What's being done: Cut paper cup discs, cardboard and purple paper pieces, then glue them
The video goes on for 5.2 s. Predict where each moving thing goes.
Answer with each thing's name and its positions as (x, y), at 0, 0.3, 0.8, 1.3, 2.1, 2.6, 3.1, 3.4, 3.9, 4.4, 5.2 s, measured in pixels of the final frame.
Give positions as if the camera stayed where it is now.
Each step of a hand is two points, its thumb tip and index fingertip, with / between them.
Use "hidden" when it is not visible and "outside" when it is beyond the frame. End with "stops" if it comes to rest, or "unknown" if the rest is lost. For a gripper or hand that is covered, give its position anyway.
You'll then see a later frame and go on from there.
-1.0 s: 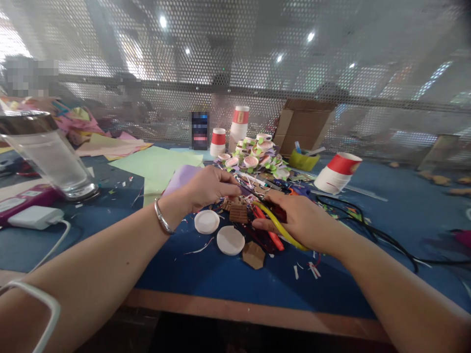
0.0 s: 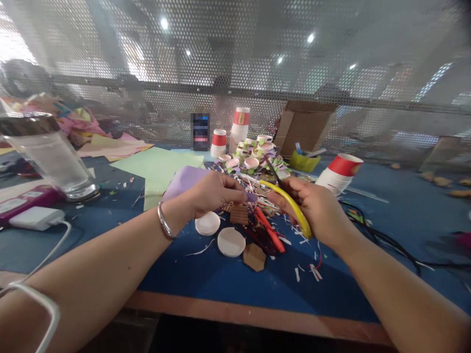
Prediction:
yellow-handled scissors: (286, 196) (283, 196) (287, 192) (281, 196) (285, 204) (285, 204) (300, 183) (307, 182) (307, 182) (295, 186) (290, 203)
small purple paper strip: (251, 197) (258, 204) (254, 181) (253, 189) (258, 196) (259, 195) (264, 212) (265, 217) (271, 216) (266, 212) (260, 194)
left hand: (252, 200)/(247, 204) (259, 210)/(256, 214) (258, 179)/(252, 185) (260, 182)/(251, 191) (266, 189)/(256, 198) (266, 189)/(257, 198) (274, 204)/(261, 214) (279, 212)/(269, 226) (280, 210)/(272, 218) (276, 208)/(262, 217) (268, 186)/(261, 196)
right hand: (265, 198)/(274, 200) (257, 207)/(267, 197) (260, 201)/(268, 189) (261, 207)/(269, 198) (261, 205)/(279, 212) (260, 206)/(282, 215) (273, 195)/(278, 184) (274, 205)/(278, 180) (276, 203)/(279, 181) (269, 203)/(275, 185) (266, 206)/(271, 206)

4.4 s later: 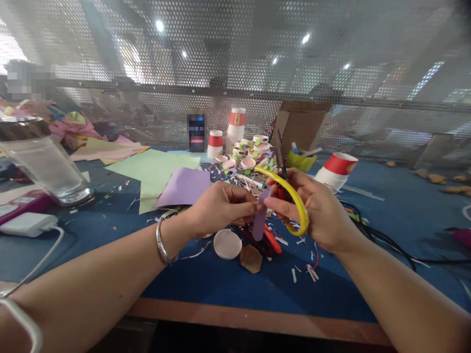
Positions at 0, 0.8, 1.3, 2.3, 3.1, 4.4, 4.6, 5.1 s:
yellow-handled scissors: (287, 187) (281, 206) (282, 206) (288, 204) (286, 234) stops
small purple paper strip: (261, 214) (255, 196) (259, 199) (251, 192) (246, 202) (259, 199) (258, 199) (265, 187)
left hand: (270, 209)/(258, 219) (262, 187)/(256, 197) (264, 192)/(258, 203) (252, 183)/(248, 194) (252, 196)/(245, 204) (262, 194)/(254, 206) (264, 195)/(255, 206) (256, 197)/(241, 192)
right hand: (264, 205)/(270, 186) (260, 208)/(266, 207) (259, 209)/(274, 215) (266, 199)/(278, 206) (275, 207)/(279, 203) (266, 195)/(272, 198) (266, 194)/(272, 199) (268, 195)/(268, 192)

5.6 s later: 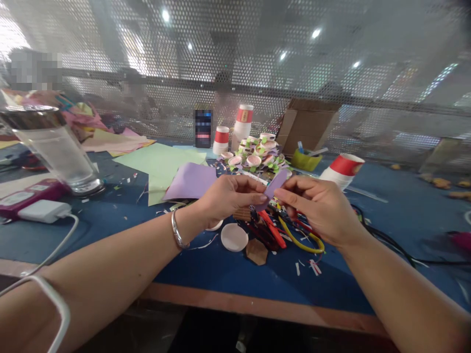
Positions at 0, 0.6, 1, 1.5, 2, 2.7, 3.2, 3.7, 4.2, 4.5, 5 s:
small purple paper strip: (274, 185) (254, 176) (249, 170) (250, 167) (251, 173) (256, 173) (261, 178) (261, 181) (260, 183) (248, 199) (247, 198)
left hand: (269, 199)/(265, 193) (253, 180)/(250, 185) (248, 175)/(246, 180) (246, 173)/(244, 177) (251, 179)/(249, 181) (256, 179)/(253, 183) (257, 184)/(255, 194) (258, 189)/(255, 196) (257, 190)/(256, 195) (256, 191)/(253, 198) (245, 193)/(250, 195)
right hand: (272, 193)/(276, 199) (265, 203)/(269, 210) (258, 233)/(262, 231) (266, 220)/(271, 223) (270, 194)/(276, 203) (270, 182)/(273, 194) (265, 189)/(268, 205) (265, 191)/(275, 209) (264, 194)/(266, 206) (263, 193)/(267, 207) (265, 201)/(275, 209)

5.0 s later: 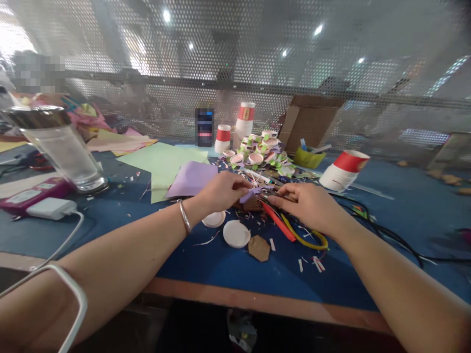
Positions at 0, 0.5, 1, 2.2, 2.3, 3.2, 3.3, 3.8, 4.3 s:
small purple paper strip: (249, 195) (251, 195) (252, 199) (266, 209) (267, 210) (289, 241) (288, 240) (280, 240) hidden
left hand: (247, 190)/(253, 192) (246, 205)/(247, 200) (245, 205)/(248, 199) (264, 209)/(266, 208) (265, 213)/(267, 212) (261, 243)/(265, 247) (263, 239)/(263, 243) (279, 228)/(287, 227) (290, 250)/(285, 253)
right hand: (267, 198)/(278, 206) (271, 204)/(283, 210) (270, 206)/(284, 211) (268, 206)/(272, 215) (269, 211)/(273, 222) (297, 235)/(297, 259) (298, 236)/(297, 256) (292, 243)/(294, 261) (287, 251)/(299, 270)

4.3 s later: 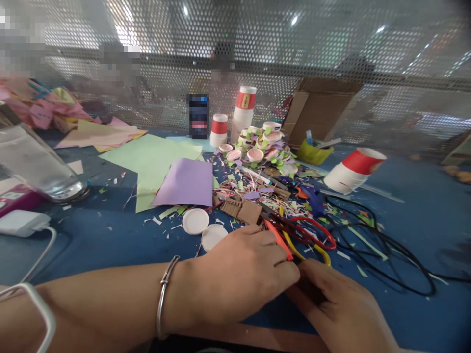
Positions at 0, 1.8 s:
left hand: (288, 282)/(282, 283) (289, 308)/(288, 302)

